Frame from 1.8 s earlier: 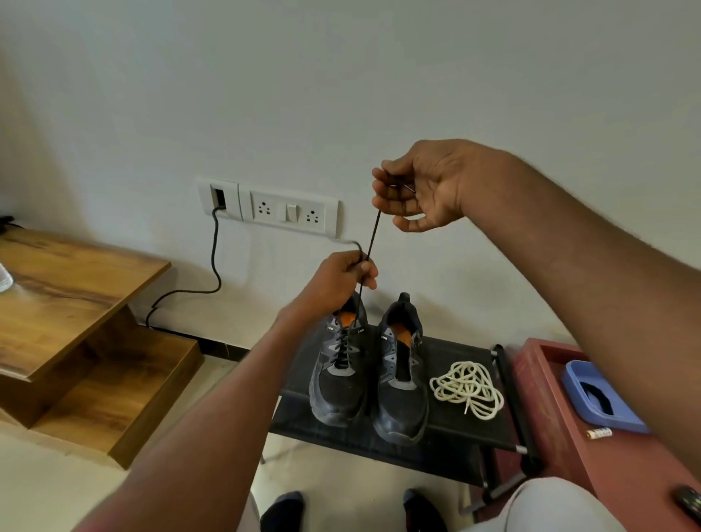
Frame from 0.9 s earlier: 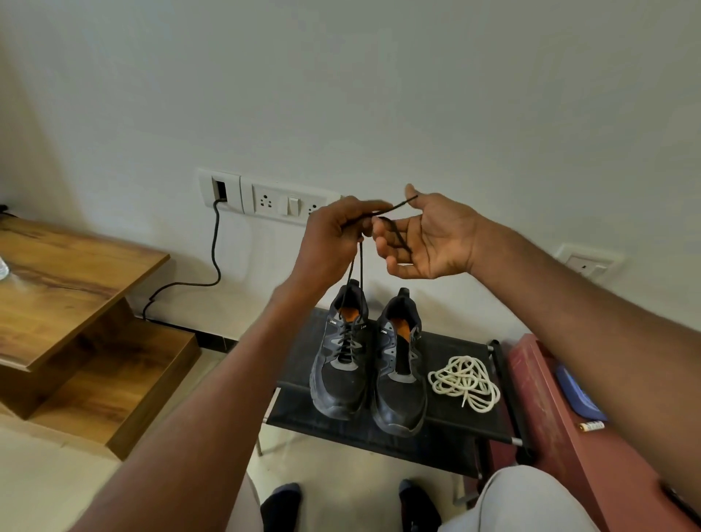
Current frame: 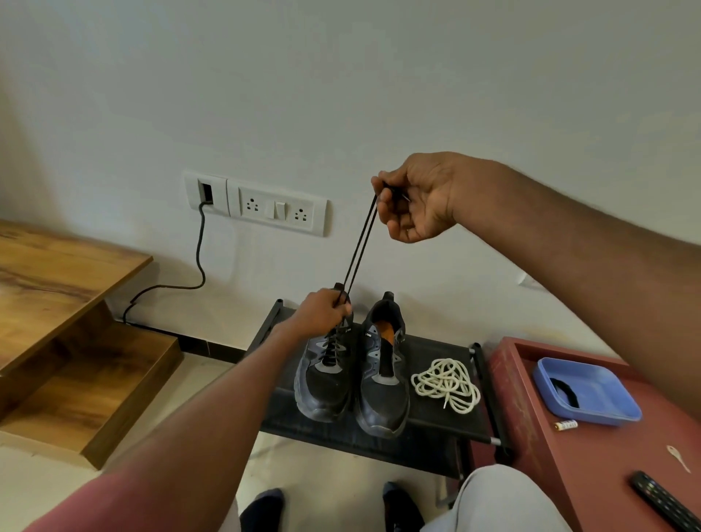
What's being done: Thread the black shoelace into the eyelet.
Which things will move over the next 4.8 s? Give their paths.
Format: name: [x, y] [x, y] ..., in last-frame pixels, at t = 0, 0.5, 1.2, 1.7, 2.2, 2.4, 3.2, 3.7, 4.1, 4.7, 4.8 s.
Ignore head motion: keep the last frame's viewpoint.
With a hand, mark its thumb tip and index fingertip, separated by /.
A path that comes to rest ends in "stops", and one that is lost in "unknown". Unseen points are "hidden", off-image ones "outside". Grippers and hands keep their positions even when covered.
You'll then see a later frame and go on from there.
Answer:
black shoelace: [355, 261] [358, 256] [333, 326] [338, 335] [332, 335] [332, 336] [329, 334] [329, 328] [328, 329] [337, 327] [343, 324]
left hand: [349, 307]/[345, 317] [343, 319]/[340, 327] [300, 298]/[306, 297] [300, 315]/[301, 307] [318, 317]/[313, 322] [319, 329]/[317, 323] [328, 306]/[331, 314] [328, 292]/[318, 309] [327, 286]/[324, 302] [337, 290]/[347, 291] [343, 300]/[350, 293]
right hand: [382, 182]/[374, 189] [383, 150]/[380, 164] [369, 300]/[357, 303] [405, 270]/[396, 265] [361, 326]/[364, 310] [345, 336]/[351, 318] [336, 324]/[328, 324] [336, 321]/[339, 313] [336, 318]/[326, 320] [350, 291]/[350, 304] [358, 279]/[356, 286]

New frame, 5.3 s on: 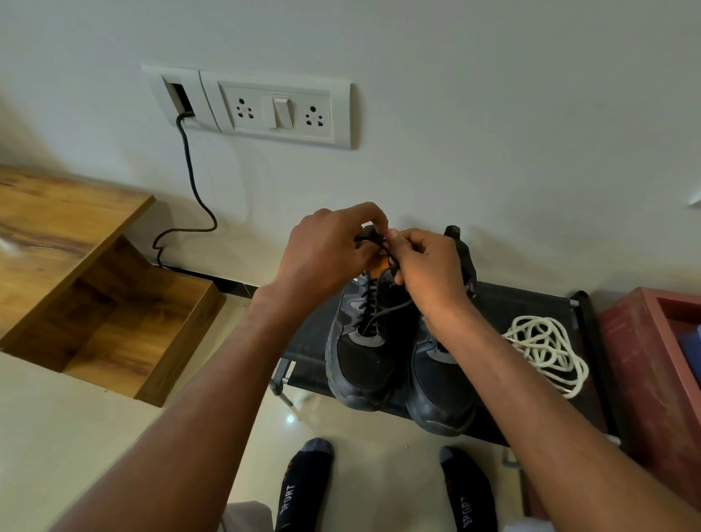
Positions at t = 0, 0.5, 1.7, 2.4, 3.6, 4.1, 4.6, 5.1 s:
left hand: [374, 244]/[379, 236] [368, 215]/[369, 232] [364, 272]/[359, 276] [348, 272]/[341, 278] [367, 216]/[380, 227] [370, 234]/[363, 236] [363, 279]/[351, 280] [358, 271]/[342, 278]
right hand: [394, 230]/[384, 249] [373, 230]/[375, 258] [382, 277]/[386, 266] [405, 268]/[410, 274] [394, 234]/[376, 230] [391, 224]/[377, 238] [371, 284]/[383, 270] [395, 273]/[400, 275]

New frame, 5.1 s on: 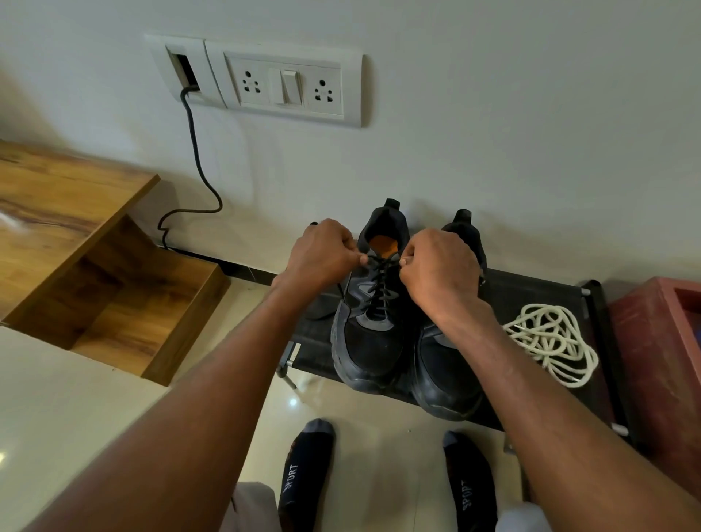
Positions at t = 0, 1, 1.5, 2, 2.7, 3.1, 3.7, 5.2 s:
left hand: [366, 254]/[350, 261] [377, 240]/[376, 236] [380, 244]/[373, 244] [378, 256]/[366, 243] [374, 248]/[367, 246] [365, 233]/[355, 239] [339, 241]/[328, 252] [596, 332]/[594, 298]
right hand: [403, 257]/[409, 259] [395, 244]/[381, 226] [391, 221]/[382, 232] [405, 225]/[397, 240] [370, 261]/[382, 248] [438, 237]/[435, 246] [451, 271]/[445, 256] [666, 330]/[644, 330]

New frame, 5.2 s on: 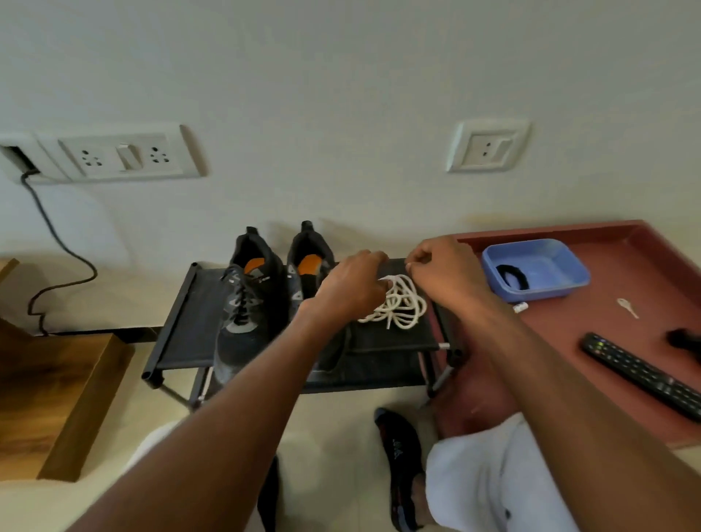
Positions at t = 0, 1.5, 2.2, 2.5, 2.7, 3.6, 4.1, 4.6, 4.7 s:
black shoelace: [513, 274] [371, 268] [304, 273] [321, 266] [310, 265] [304, 274] [308, 289] [311, 259] [296, 275]
left hand: [392, 280]/[391, 259] [350, 216]/[393, 253] [301, 248]/[307, 244] [288, 224]/[293, 221] [293, 230]/[298, 221] [301, 237]/[297, 250] [293, 237]/[293, 243] [285, 240]/[285, 242] [288, 238]/[288, 241]
right hand: [422, 265]/[412, 269] [390, 248]/[387, 243] [356, 265]/[343, 244] [329, 243]/[328, 261] [315, 248]/[316, 247] [306, 272]/[300, 261] [329, 262]/[316, 233] [366, 243]/[367, 216] [332, 280]/[328, 249]

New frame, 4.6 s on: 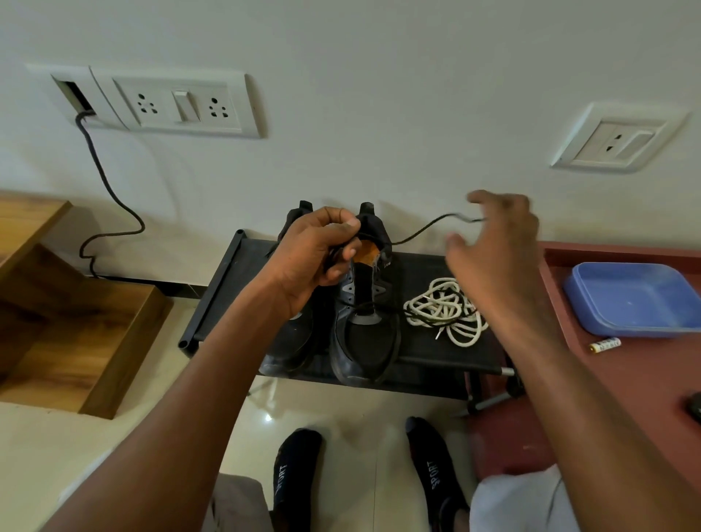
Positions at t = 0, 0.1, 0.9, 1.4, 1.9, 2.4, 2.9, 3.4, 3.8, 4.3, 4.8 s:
black shoelace: [375, 250] [355, 266] [388, 244] [378, 228] [358, 270] [383, 280] [401, 263] [384, 269] [393, 268] [383, 281] [383, 297]
left hand: [353, 227]/[354, 230] [357, 226]/[357, 229] [348, 220]/[353, 219] [347, 226]/[345, 229] [338, 244]/[340, 251] [350, 273]/[353, 264] [366, 246]/[363, 257] [374, 246]/[370, 259] [366, 259]/[369, 266] [377, 268]/[377, 279] [362, 299]/[369, 297]
right hand: [445, 243]/[451, 210] [396, 279]/[397, 243] [451, 269]/[456, 262] [472, 234]/[464, 225] [369, 314]/[367, 295] [436, 285]/[442, 270] [434, 269]/[431, 268] [380, 287]/[377, 271] [397, 292]/[397, 277] [379, 292]/[374, 288] [396, 294]/[387, 297]

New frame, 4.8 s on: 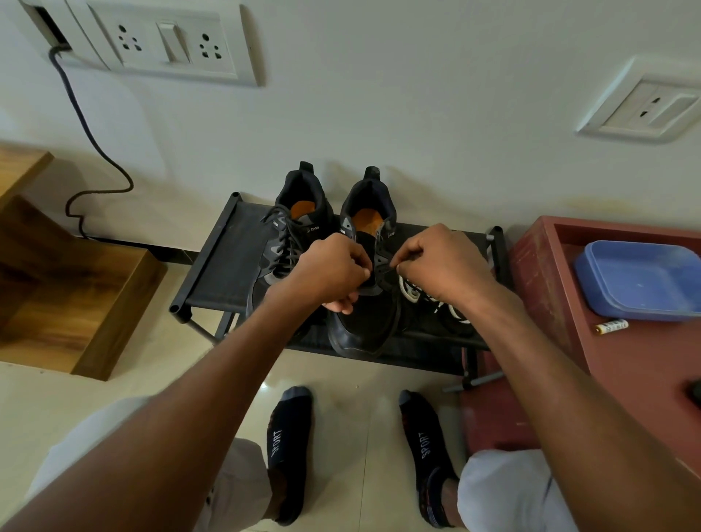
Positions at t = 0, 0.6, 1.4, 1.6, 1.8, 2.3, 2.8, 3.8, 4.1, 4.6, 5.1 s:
black shoelace: [386, 268] [383, 280] [383, 282] [385, 283] [381, 282] [379, 280] [378, 277] [379, 274] [377, 270] [355, 231] [362, 273]
left hand: [364, 269]/[370, 267] [357, 275]/[372, 273] [359, 274]/[373, 278] [358, 273]/[373, 277] [359, 274]/[376, 275] [364, 275]/[378, 269] [372, 275]/[375, 270] [375, 280]/[371, 278] [362, 262]/[362, 268] [347, 215]/[344, 223] [344, 283]/[369, 252]
right hand: [400, 265]/[390, 267] [390, 269]/[390, 272] [392, 274]/[391, 277] [393, 274]/[391, 276] [390, 273]/[386, 275] [388, 275]/[383, 272] [386, 270]/[377, 262] [391, 272]/[372, 247] [380, 260]/[381, 255] [365, 237]/[354, 234] [366, 263]/[360, 259]

